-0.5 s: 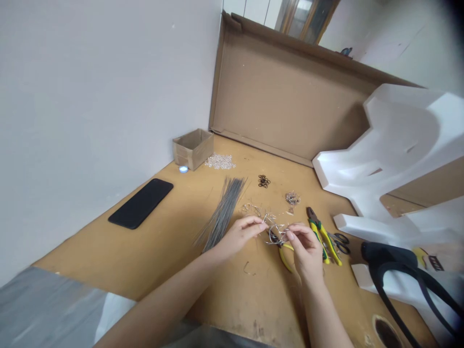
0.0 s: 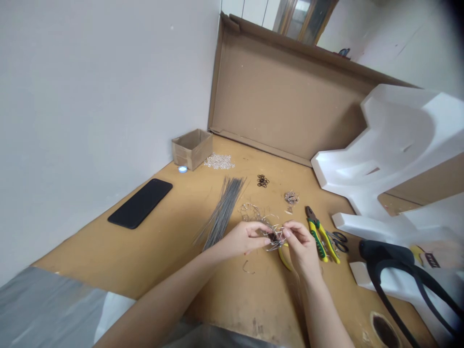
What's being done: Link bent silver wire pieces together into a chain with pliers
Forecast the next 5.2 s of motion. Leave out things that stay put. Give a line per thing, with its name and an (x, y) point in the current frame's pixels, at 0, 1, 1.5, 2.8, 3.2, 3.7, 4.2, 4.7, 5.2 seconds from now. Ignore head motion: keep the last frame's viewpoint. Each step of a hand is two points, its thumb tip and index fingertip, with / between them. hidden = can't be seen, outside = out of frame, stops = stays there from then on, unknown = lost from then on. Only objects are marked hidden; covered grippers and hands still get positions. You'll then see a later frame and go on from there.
left hand: (271, 241)/(272, 235) (258, 226)/(261, 227) (265, 233)/(272, 229) (260, 219)/(263, 217) (260, 219)/(262, 217) (260, 220)/(263, 218) (260, 219)/(262, 215) (259, 226)/(263, 216) (261, 233)/(277, 220)
right hand: (285, 232)/(286, 226) (283, 227)/(283, 224) (278, 231)/(277, 228) (274, 233)/(273, 232) (275, 233)/(273, 231) unknown

